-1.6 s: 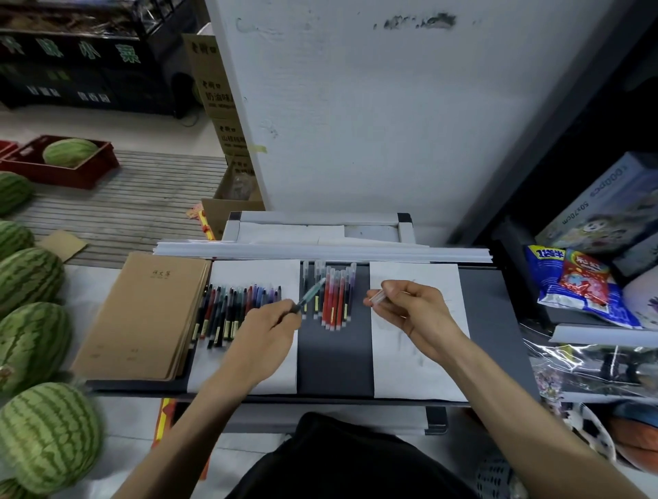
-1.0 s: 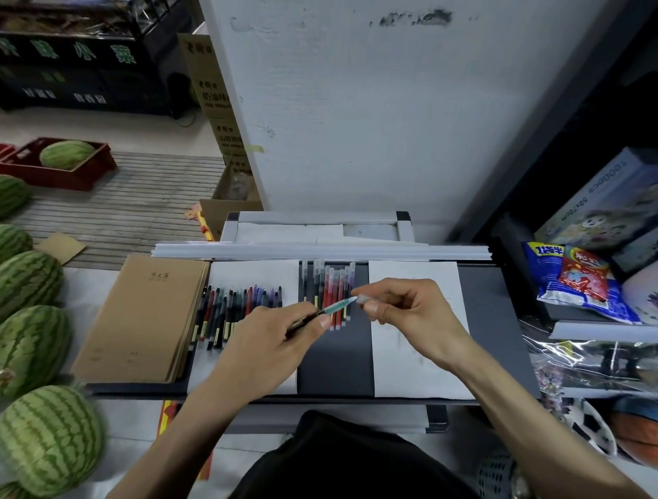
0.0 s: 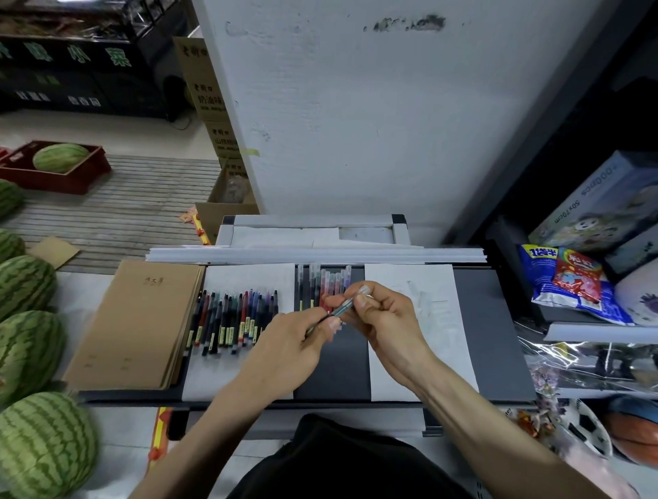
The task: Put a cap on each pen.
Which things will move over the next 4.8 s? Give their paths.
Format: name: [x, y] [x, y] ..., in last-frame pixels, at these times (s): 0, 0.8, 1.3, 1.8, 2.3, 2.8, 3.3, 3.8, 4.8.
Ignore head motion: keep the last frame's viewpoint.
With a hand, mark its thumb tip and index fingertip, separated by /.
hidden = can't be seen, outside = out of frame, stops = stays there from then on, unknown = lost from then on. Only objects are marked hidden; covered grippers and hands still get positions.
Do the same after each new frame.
teal-tipped pen: [331, 315] [359, 311] [348, 309] [351, 304] stops
clear pen cap: [361, 294] [370, 285] [352, 283] stops
black pen: [276, 307] [276, 307] [274, 304] [285, 312] [301, 316] [327, 317] [335, 335] [342, 318] [356, 312]
clear pen cap: hidden hidden hidden hidden [382, 302] [371, 299] [360, 329] [358, 294] [360, 285]
left hand: [333, 319]/[326, 342] [261, 326]/[255, 334] [277, 317]/[271, 318] [284, 327]/[276, 330] [303, 319]/[294, 333] [336, 312]/[321, 336] [341, 329]/[328, 339] [349, 329]/[351, 335] [276, 325]/[268, 326]
right hand: [355, 295]/[342, 297] [363, 294]/[363, 305] [360, 304]/[362, 311] [385, 323]/[388, 311] [379, 307]/[385, 306] [371, 306]/[361, 301] [364, 331]/[354, 337] [346, 312]/[345, 322] [366, 310]/[361, 301]

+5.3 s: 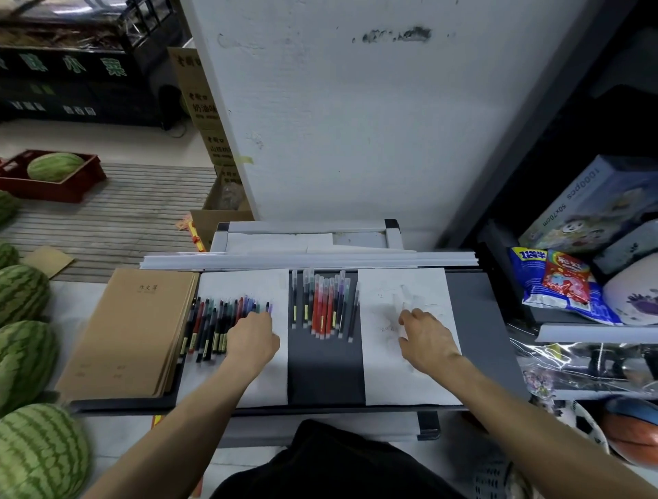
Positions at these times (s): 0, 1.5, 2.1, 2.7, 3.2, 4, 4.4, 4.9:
black pen: [269, 317] [311, 323] [316, 340] [286, 315] [299, 307] stops
clear pen cap: hidden [356, 310] [344, 330] [298, 296] [299, 282] stops
clear pen cap: hidden hidden hidden hidden hidden hidden [395, 328] [361, 316]
left hand: [264, 336]/[262, 335] [322, 322]/[328, 325] [328, 335]/[315, 354] [291, 317]/[298, 327] [303, 301]/[295, 306] [267, 326]/[258, 333] [274, 324]/[267, 328] [282, 320]/[275, 334]
right hand: [404, 332]/[405, 317] [358, 312]/[350, 308] [348, 329]/[339, 332] [372, 339]/[375, 331] [404, 348]/[403, 331] [401, 339]/[398, 333] [388, 331]/[389, 328] [355, 322]/[357, 314]

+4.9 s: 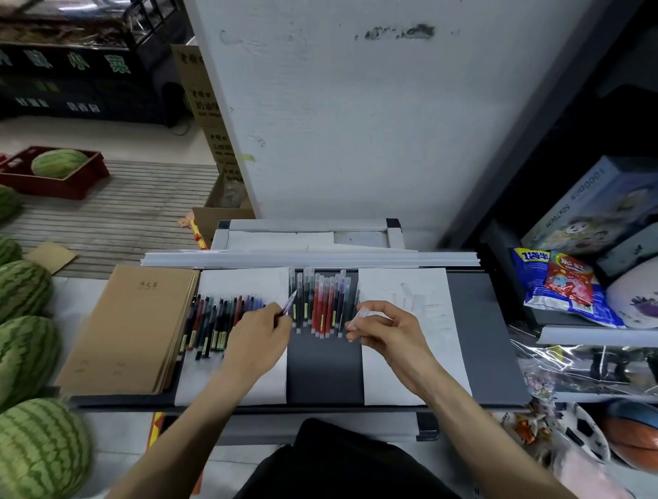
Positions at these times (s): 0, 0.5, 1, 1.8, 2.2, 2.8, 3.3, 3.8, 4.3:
purple-tipped pen: [282, 313] [298, 334] [306, 336] [320, 323] [345, 308] stops
clear pen cap: [360, 316] [336, 315] [334, 326] [344, 292] [347, 281] [345, 284] [348, 283] [348, 283] hidden
teal-tipped pen: hidden [269, 321] [269, 321] [269, 321] [269, 321] [269, 321] [269, 321] [273, 316] [316, 335]
clear pen cap: hidden hidden hidden hidden hidden hidden [368, 334] [350, 320] [347, 314]
left hand: [281, 319]/[274, 333] [306, 336]/[306, 352] [314, 334]/[317, 349] [318, 307]/[316, 320] [338, 301]/[340, 304] [334, 303]/[332, 301] [267, 321]/[259, 321] [276, 320]/[271, 327] [317, 337]/[314, 347]
right hand: [354, 322]/[356, 314] [345, 310]/[338, 311] [339, 324]/[338, 324] [413, 355]/[416, 338] [407, 355]/[407, 339] [402, 346]/[401, 340] [365, 333]/[364, 330] [348, 324]/[344, 308] [353, 307]/[344, 310]

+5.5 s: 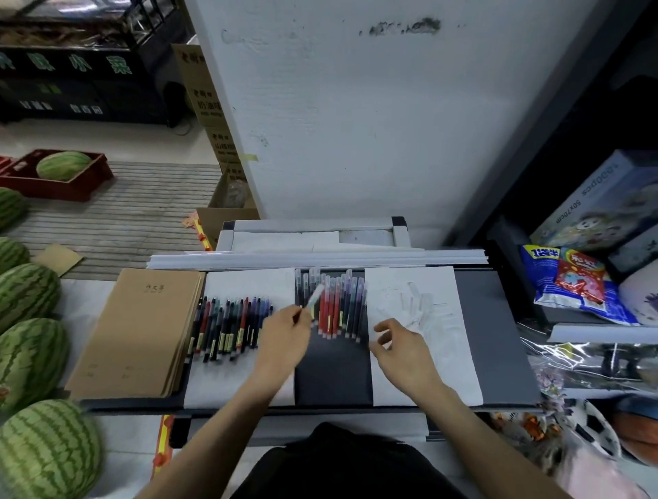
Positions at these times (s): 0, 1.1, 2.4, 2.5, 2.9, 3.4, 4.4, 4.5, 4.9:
clear pen cap: [316, 294] hidden hidden hidden hidden hidden hidden hidden [296, 278]
blue-tipped pen: hidden hidden [277, 314] [292, 321] [311, 328] [320, 330] [361, 319] [360, 319] hidden
clear pen cap: hidden hidden [359, 309] [355, 309] [360, 292] [349, 308] [369, 292] stops
left hand: [306, 311]/[308, 329] [273, 305]/[268, 305] [270, 317]/[274, 333] [283, 320]/[288, 337] [315, 324]/[315, 341] [319, 326]/[318, 351] [265, 336]/[259, 336] stops
right hand: [372, 340]/[375, 331] [405, 329]/[407, 324] [360, 309]/[350, 302] [358, 309]/[347, 300] [367, 293]/[358, 284] [350, 306]/[341, 297] [363, 302]/[371, 281] [364, 299]/[369, 278] [306, 284]/[301, 269]

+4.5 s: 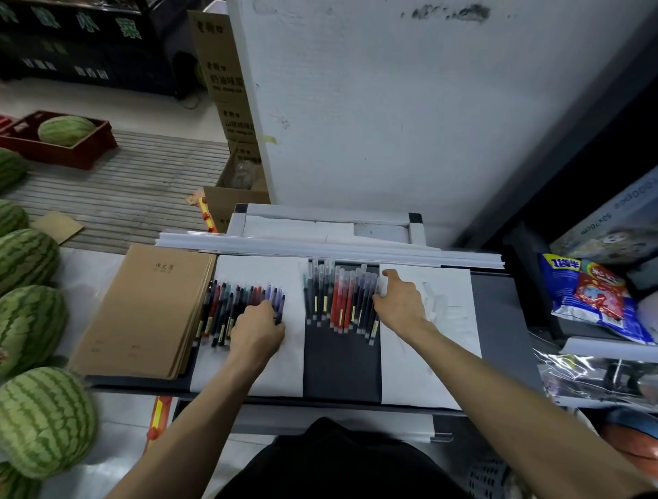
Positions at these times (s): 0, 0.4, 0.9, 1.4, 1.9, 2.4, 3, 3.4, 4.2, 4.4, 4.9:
clear pen cap: hidden [311, 269] [308, 269] [331, 285] [365, 299] [354, 319] [326, 300] hidden hidden hidden hidden
blue-tipped pen: [376, 317] hidden hidden hidden [392, 324] stops
black pen: [282, 308] [282, 308] [278, 304] [281, 307] [320, 317] [329, 329] [310, 317] [310, 298] stops
clear pen cap: hidden hidden hidden hidden hidden hidden hidden hidden hidden [424, 329] [380, 333]
left hand: [277, 322]/[272, 321] [272, 324]/[271, 324] [271, 325]/[271, 320] [285, 311]/[273, 325] [321, 318]/[324, 323] [332, 324]/[330, 332] [315, 315]/[319, 327] [305, 296]/[303, 299] [279, 309]/[275, 305] [269, 323]/[263, 318] [271, 319]/[265, 321]
right hand: [379, 296]/[385, 275] [321, 276]/[316, 259] [313, 276]/[313, 263] [331, 300]/[323, 280] [363, 301]/[355, 297] [357, 320]/[345, 321] [359, 325]/[356, 324] [435, 348]/[444, 339] [441, 349]/[445, 333] [424, 333]/[427, 324] [384, 325]/[377, 332]

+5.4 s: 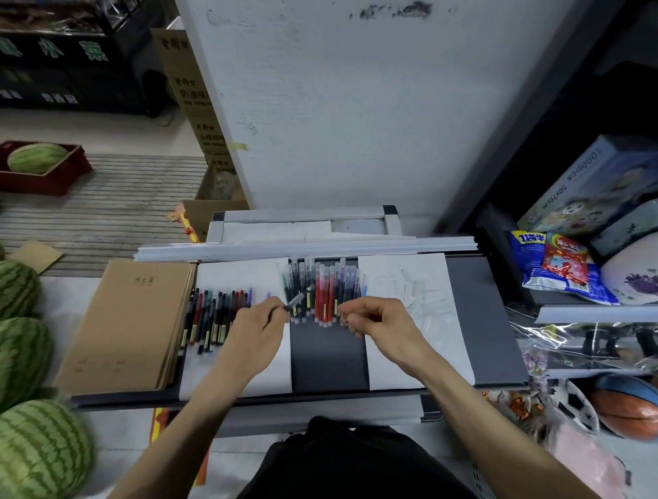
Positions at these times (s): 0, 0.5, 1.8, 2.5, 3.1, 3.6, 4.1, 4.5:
black pen: [283, 309] [302, 313] [281, 312] [290, 330] [291, 332] [291, 332] hidden hidden
clear pen cap: [344, 312] [340, 301] [282, 299] [287, 307] [287, 308] [287, 308] hidden hidden
purple-tipped pen: [267, 299] [267, 299] [267, 299] [267, 299] [264, 305] [278, 316] [323, 303] [325, 309]
clear pen cap: hidden hidden hidden hidden [397, 330] [378, 322] [351, 308] [347, 315]
left hand: [278, 310]/[281, 325] [303, 312]/[304, 314] [279, 314]/[281, 313] [291, 322]/[279, 313] [255, 308]/[252, 312] [283, 316]/[283, 324] [328, 317]/[328, 332] [328, 320]/[326, 337]
right hand: [350, 319]/[340, 311] [342, 305]/[336, 299] [414, 338]/[420, 324] [405, 331]/[414, 330] [387, 337]/[388, 331] [371, 327]/[371, 326] [356, 299]/[346, 306] [347, 313]/[340, 321]

